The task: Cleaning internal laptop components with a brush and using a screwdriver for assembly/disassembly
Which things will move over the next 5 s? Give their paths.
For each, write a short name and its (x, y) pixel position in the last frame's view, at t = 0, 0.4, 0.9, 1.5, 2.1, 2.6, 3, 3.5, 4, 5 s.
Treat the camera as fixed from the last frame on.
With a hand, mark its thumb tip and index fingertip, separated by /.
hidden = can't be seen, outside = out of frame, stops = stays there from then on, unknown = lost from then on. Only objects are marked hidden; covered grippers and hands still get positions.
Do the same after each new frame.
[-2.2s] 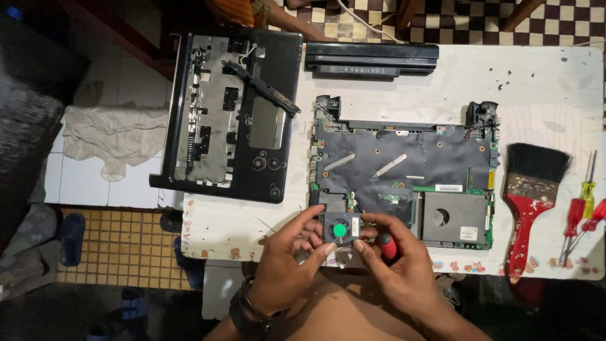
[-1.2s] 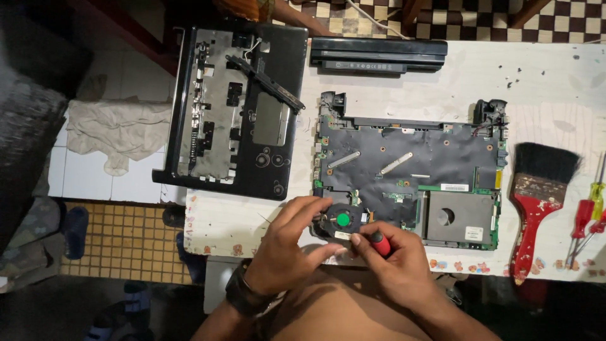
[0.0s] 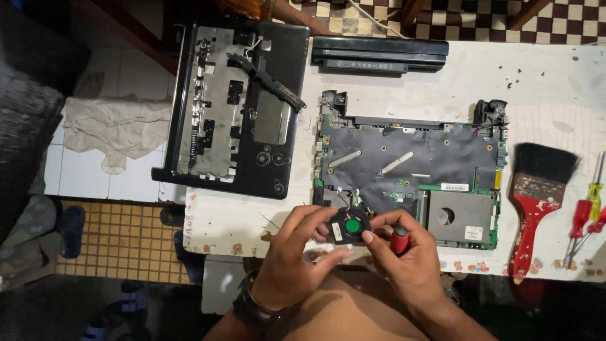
small black cooling fan with green sticker: (350, 227) (339, 217) (340, 210) (345, 212) (350, 215) (364, 223) (363, 222) (340, 216) (338, 211) (332, 209)
wide paintbrush with red handle: (537, 201) (537, 201) (533, 202) (391, 257) (418, 244) (407, 262) (427, 250) (550, 214) (548, 215) (543, 211)
screwdriver with thick red handle and dark cap: (399, 241) (395, 244) (548, 242) (433, 305) (466, 284) (450, 290) (475, 285) (566, 252) (556, 253) (542, 250)
left hand: (347, 252)/(337, 211) (334, 235)/(330, 200) (337, 230)/(329, 195) (324, 238)/(345, 198) (349, 234)/(339, 202) (362, 248)/(346, 204) (360, 244)/(347, 205) (334, 232)/(327, 198) (332, 226)/(327, 195) (345, 226)/(311, 212)
right hand: (365, 235)/(371, 230) (371, 240)/(369, 227) (512, 231)/(540, 245) (413, 304)/(407, 285) (439, 288)/(468, 294) (430, 296)/(430, 278) (445, 290)/(451, 273) (538, 302)/(539, 243) (533, 239)/(544, 245) (527, 236)/(542, 241)

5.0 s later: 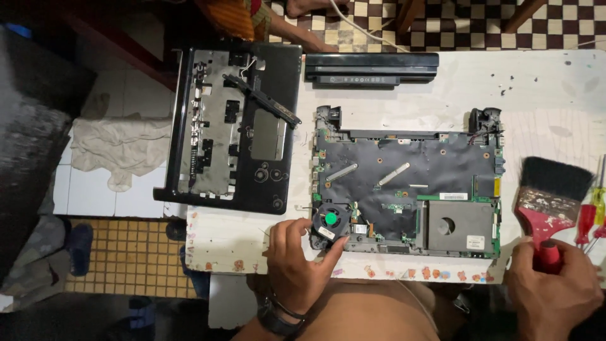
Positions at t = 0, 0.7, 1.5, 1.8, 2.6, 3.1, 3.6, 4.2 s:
screwdriver with thick red handle and dark cap: (547, 256) (553, 261) (371, 255) (363, 252) (364, 253) (364, 266) (350, 279) (357, 250)
left hand: (344, 237)/(309, 225) (318, 240)/(301, 206) (330, 236)/(318, 207) (328, 235)/(317, 207) (326, 239)/(315, 214) (325, 240)/(308, 231) (326, 227)/(325, 233) (320, 217)/(316, 227)
right hand: (530, 242)/(547, 246) (531, 240)/(551, 245) (354, 251)/(362, 223) (362, 247)/(354, 221) (374, 252)/(354, 233) (355, 248)/(355, 240) (342, 260)/(341, 249) (339, 238)/(344, 213)

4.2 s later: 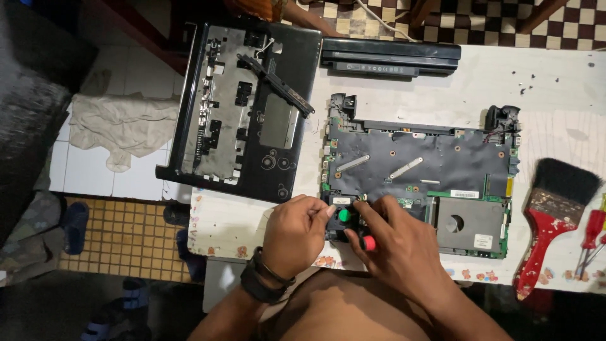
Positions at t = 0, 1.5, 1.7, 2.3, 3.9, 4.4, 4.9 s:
screwdriver with thick red handle and dark cap: (367, 242) (406, 243) (400, 240) (392, 234) (365, 258) (363, 258) (372, 268)
left hand: (330, 207)/(324, 218) (340, 226)/(342, 198) stops
right hand: (349, 230)/(356, 204) (390, 222)/(392, 207) (386, 221)/(385, 206) (381, 220)/(383, 214) (365, 259)/(351, 217) (365, 259)/(348, 216) (373, 265)/(354, 225)

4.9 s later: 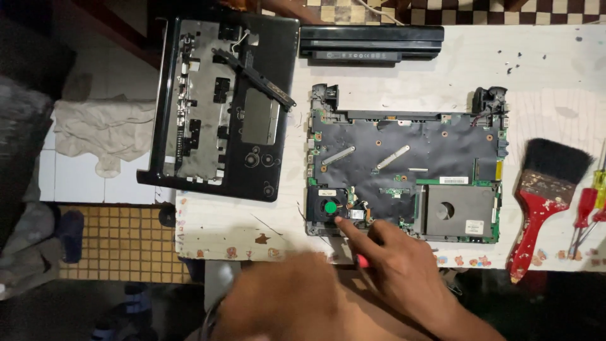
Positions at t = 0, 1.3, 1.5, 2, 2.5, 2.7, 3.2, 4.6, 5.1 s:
screwdriver with thick red handle and dark cap: (362, 260) (474, 254) (470, 247) (435, 233) (449, 235) (480, 234) (415, 243) (378, 253) (367, 253)
left hand: (339, 284)/(348, 265) (331, 222)/(335, 197) (336, 222)/(335, 196) (337, 219)/(336, 196) (333, 220)/(337, 198) (334, 219)/(340, 198) (345, 221)/(349, 198) (360, 201)/(360, 200) (355, 197)/(357, 195)
right hand: (363, 258)/(342, 218) (458, 250)/(448, 222) (447, 234)/(437, 238) (416, 232)/(412, 220) (430, 234)/(431, 218) (465, 230)/(462, 214) (397, 248)/(398, 218) (375, 261)/(373, 215) (366, 261)/(366, 208)

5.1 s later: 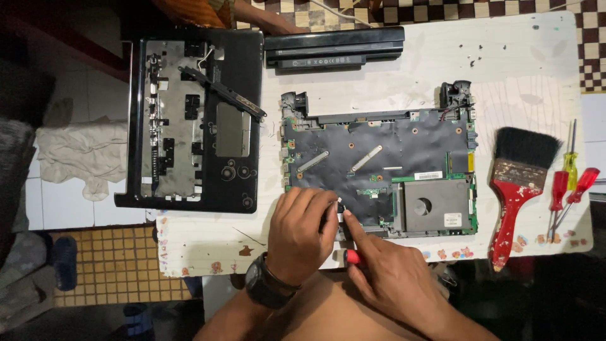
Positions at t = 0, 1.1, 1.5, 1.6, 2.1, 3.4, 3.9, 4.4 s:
screwdriver with thick red handle and dark cap: (352, 257) (352, 257) (359, 257) (360, 252) (349, 227) (343, 241) stops
left hand: (332, 203)/(334, 201) (328, 200)/(324, 194) (329, 201)/(326, 193) (330, 201)/(325, 193) (326, 203)/(320, 207) (328, 209)/(324, 197) stops
right hand: (352, 264)/(348, 211) (353, 264)/(347, 211) (358, 264)/(350, 213) (359, 259)/(352, 205) (355, 237)/(333, 191) (348, 240)/(335, 202) stops

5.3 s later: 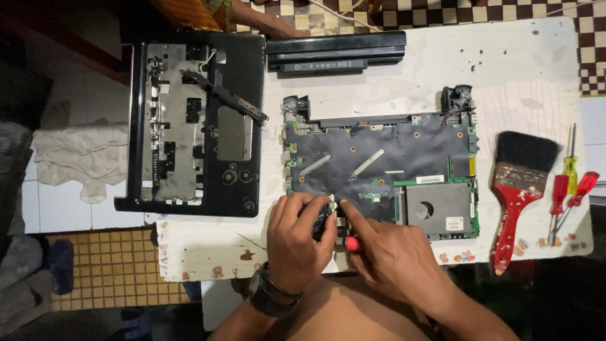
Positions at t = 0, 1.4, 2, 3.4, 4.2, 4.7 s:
left hand: (330, 213)/(327, 199) (329, 212)/(327, 202) (329, 207)/(329, 199) (324, 198)/(324, 204) (327, 199)/(328, 202) (326, 208)/(329, 196)

